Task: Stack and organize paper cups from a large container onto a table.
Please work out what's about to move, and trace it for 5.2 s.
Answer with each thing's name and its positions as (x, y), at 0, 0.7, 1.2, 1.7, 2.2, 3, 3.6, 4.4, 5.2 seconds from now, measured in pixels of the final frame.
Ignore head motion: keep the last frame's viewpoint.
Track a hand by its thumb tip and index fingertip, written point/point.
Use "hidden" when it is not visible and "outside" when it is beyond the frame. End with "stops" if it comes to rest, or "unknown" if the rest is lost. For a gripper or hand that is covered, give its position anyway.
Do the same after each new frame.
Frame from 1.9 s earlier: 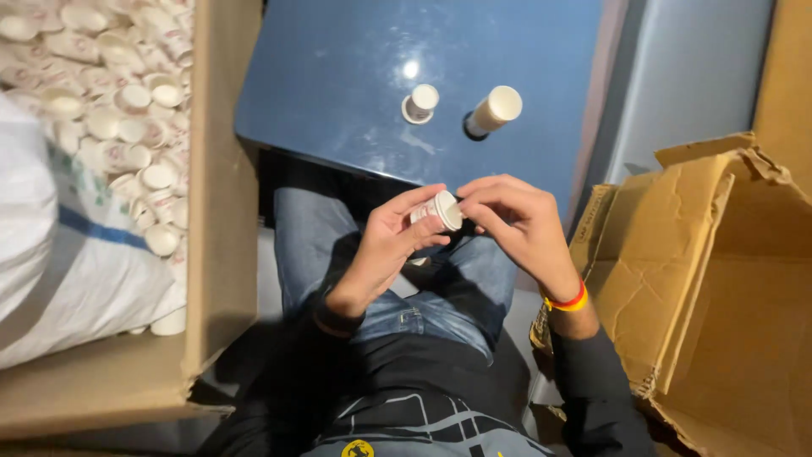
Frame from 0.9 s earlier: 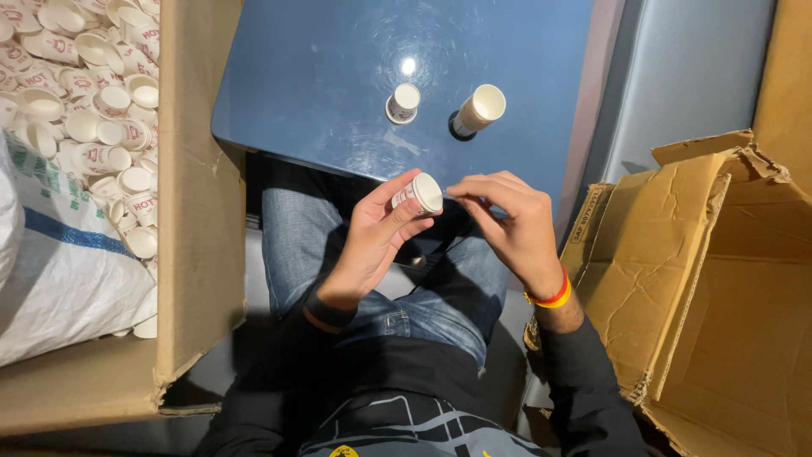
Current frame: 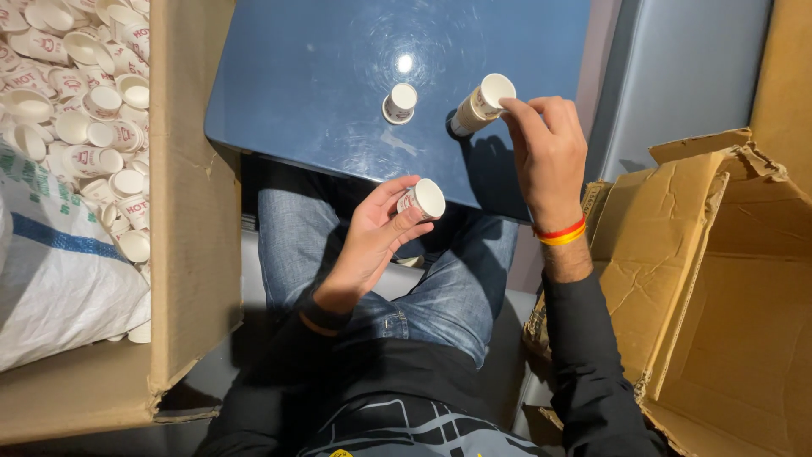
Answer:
white printed paper cup: (421, 202) (512, 88) hidden hidden hidden hidden hidden hidden hidden
small set of nested paper cups: (400, 103) (400, 103) (411, 157) (426, 178) (437, 153) (500, 104) hidden hidden hidden
white printed paper cup: hidden hidden hidden (437, 173) (519, 92) hidden hidden hidden hidden
short stack of white paper cups: hidden hidden hidden hidden hidden hidden hidden (167, 335) (217, 313)
left hand: (415, 208)/(419, 182) (418, 130)/(390, 71) (414, 166)/(409, 141) (428, 193)/(422, 162) (443, 173)/(433, 160) (506, 127)/(506, 90) (400, 238)/(388, 243) (370, 245)/(366, 243) (356, 226)/(351, 226)
right hand: (506, 118)/(509, 102) (519, 102)/(533, 93) (448, 179)/(454, 155) (454, 195)/(453, 185) (529, 114)/(534, 102) (514, 139)/(519, 138) (132, 276)/(98, 249) (126, 218)/(72, 213) (241, 310)/(204, 325)

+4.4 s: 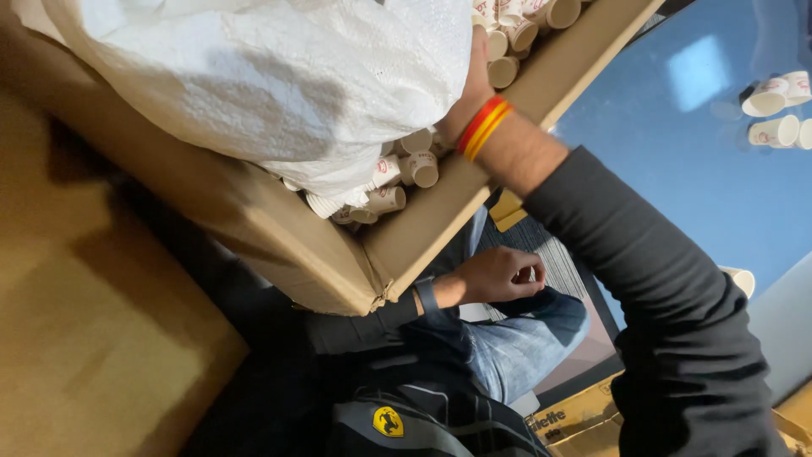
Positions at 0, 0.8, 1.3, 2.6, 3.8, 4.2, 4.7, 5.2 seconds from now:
short stack of white paper cups: (332, 201) (344, 206) (520, 186) (649, 257) (638, 256) (629, 251) stops
white printed paper cup: hidden hidden hidden hidden (693, 291) (772, 333) hidden hidden
white printed paper cup: hidden hidden hidden hidden hidden hidden (730, 306) (773, 333)
left hand: (541, 290)/(533, 283) (528, 261)/(521, 256) (543, 243)/(546, 244) (673, 289)/(671, 276) (667, 289)/(658, 280) (668, 286)/(657, 280) (661, 286)/(651, 280) (671, 286)/(659, 282)
right hand: (406, 95)/(382, 53) (367, 223)/(325, 203) (517, 225)/(521, 149) (747, 337)/(783, 337) (695, 320)/(711, 317) (761, 348)/(780, 346) (725, 330)/(739, 325) (702, 325)/(723, 319)

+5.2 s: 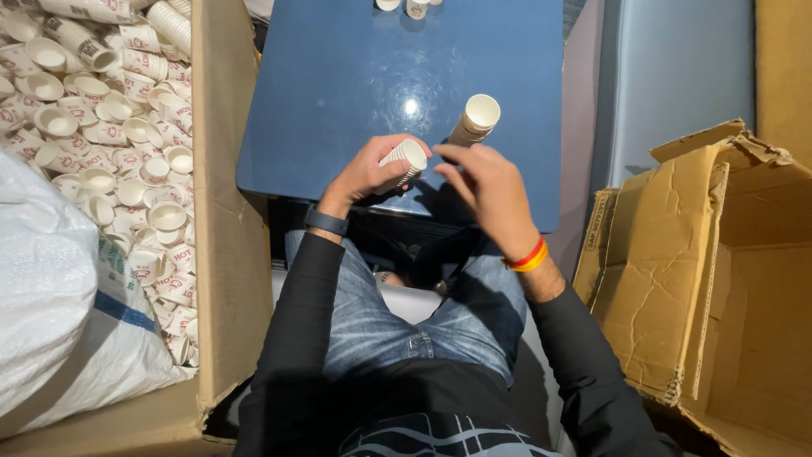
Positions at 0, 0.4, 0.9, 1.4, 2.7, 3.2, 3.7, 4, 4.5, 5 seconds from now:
tall stack of white paper cups: (473, 123) (473, 123) (473, 123) (473, 123) (463, 111) (471, 127) (485, 130) (552, 173) (534, 249) (507, 249)
short stack of white paper cups: (403, 159) (402, 162) (401, 158) (402, 152) (392, 118) stops
white printed paper cup: (414, 155) (500, 93) (481, 110) hidden hidden hidden hidden hidden hidden hidden
white printed paper cup: hidden hidden (410, 154) (486, 103) hidden hidden hidden hidden hidden hidden
clear plastic sleeve: hidden hidden hidden hidden hidden hidden outside (460, 206) (451, 245) (425, 232)
left hand: (411, 163)/(427, 159) (412, 167)/(430, 158) (413, 165)/(433, 148) (418, 160)/(428, 137) unknown
right hand: (443, 166)/(443, 148) (508, 118)/(512, 105) (423, 181)/(421, 163) (501, 120)/(505, 98) (444, 137)/(497, 90) (450, 147)/(507, 102) (462, 152)/(523, 111) (534, 188)/(614, 156) (492, 260)/(598, 231) (465, 269)/(556, 230)

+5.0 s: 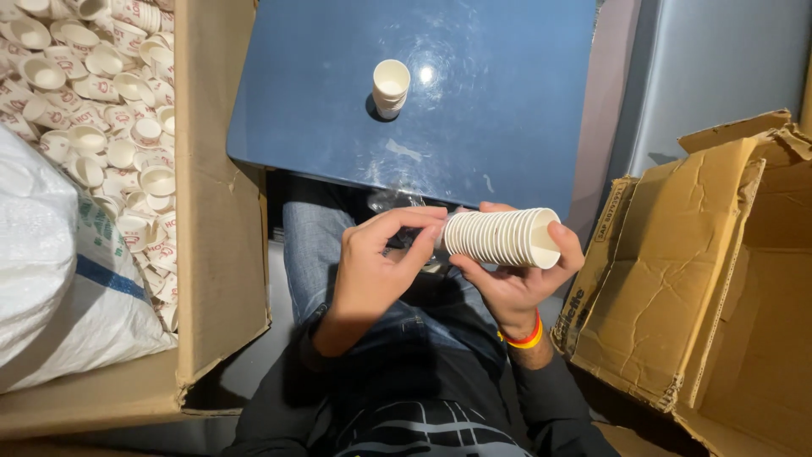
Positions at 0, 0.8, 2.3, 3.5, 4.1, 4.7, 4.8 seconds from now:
tall stack of white paper cups: (497, 237) (478, 240) (481, 217) (443, 236) (440, 253) stops
clear plastic sleeve: (409, 216) (432, 239) (426, 244) (418, 253) (433, 265) (441, 252) (440, 254)
left hand: (432, 229)/(432, 213) (449, 265)/(446, 202) (457, 263)/(447, 206) (458, 263)/(453, 205) (456, 272)/(461, 214) (462, 276)/(453, 186) (460, 275)/(451, 185)
right hand: (451, 257)/(550, 223) (437, 267)/(513, 230) (471, 248)/(527, 191) (477, 246)/(468, 232) (460, 263)/(456, 258) (446, 268)/(443, 262) (441, 275)/(442, 246)

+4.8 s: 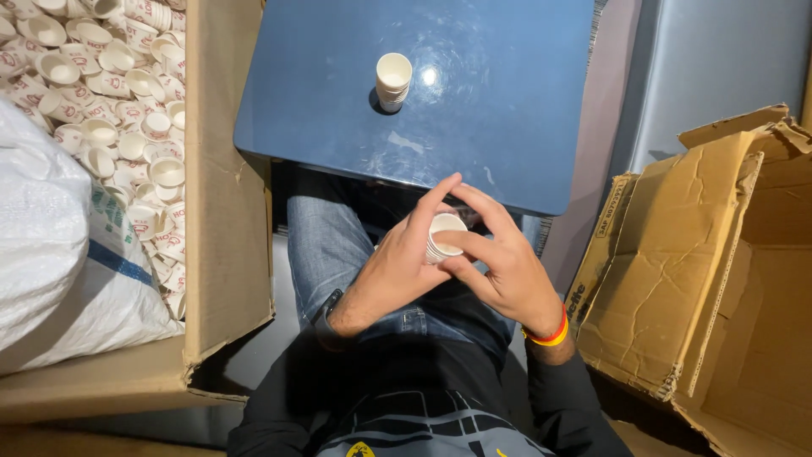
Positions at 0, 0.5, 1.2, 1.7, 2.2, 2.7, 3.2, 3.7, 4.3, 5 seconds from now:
tall stack of white paper cups: (443, 241) (429, 242) (431, 242) (435, 232) (437, 227) (435, 231) (435, 220) (438, 220) (443, 232) (444, 248)
clear plastic sleeve: (443, 241) (426, 255) (438, 244) (442, 237) (447, 232) (443, 234) (442, 230) (440, 232) (451, 227) (452, 244)
left hand: (462, 263)/(454, 174) (457, 258)/(430, 169) (461, 271)/(444, 189) (453, 254)/(440, 204) (448, 247)/(442, 197) (447, 248)/(440, 210) (437, 241)/(438, 201) (434, 234)/(435, 193) (451, 255)/(452, 198) (442, 259)/(468, 189)
right hand: (443, 263)/(445, 234) (447, 234)/(456, 206) (474, 225)/(477, 213) (454, 242)/(471, 218) (458, 231)/(468, 222) (460, 243)/(476, 243) (455, 234)/(466, 226) (446, 240)/(459, 230) (457, 243)/(473, 226) (435, 271)/(448, 216)

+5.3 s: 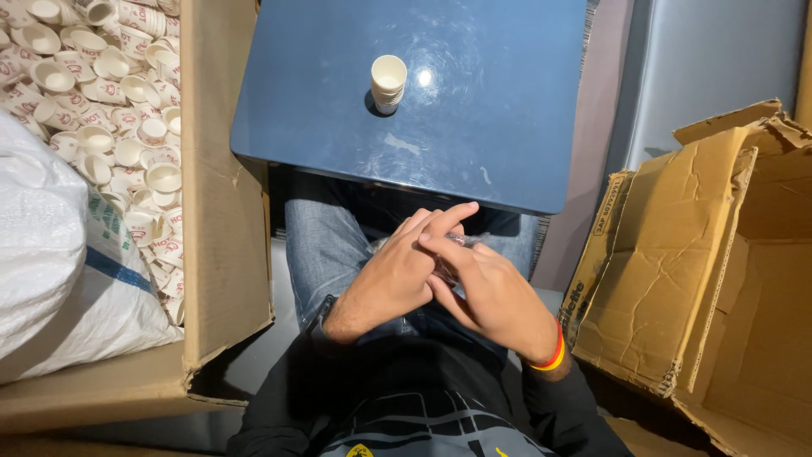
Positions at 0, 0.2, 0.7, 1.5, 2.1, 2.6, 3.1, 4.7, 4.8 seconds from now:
tall stack of white paper cups: (444, 254) (439, 259) (453, 242) (430, 241) (429, 237) (441, 224) (457, 210) hidden (736, 344)
clear plastic sleeve: (450, 248) (452, 244) (462, 237) (435, 235) (434, 233) (443, 220) (463, 201) hidden (736, 344)
left hand: (448, 266)/(472, 207) (455, 280)/(450, 194) (447, 251)/(452, 234) (429, 219)/(432, 213) (443, 233)/(447, 212) (450, 214)/(457, 190) (456, 192)/(461, 180) (411, 126)/(350, 64) (414, 120)/(357, 61)
right hand: (431, 287)/(430, 235) (450, 273)/(477, 224) (465, 249)/(483, 203) (459, 240)/(451, 228) (452, 222)/(463, 206) (462, 207)/(490, 208) (470, 196)/(494, 180) unknown

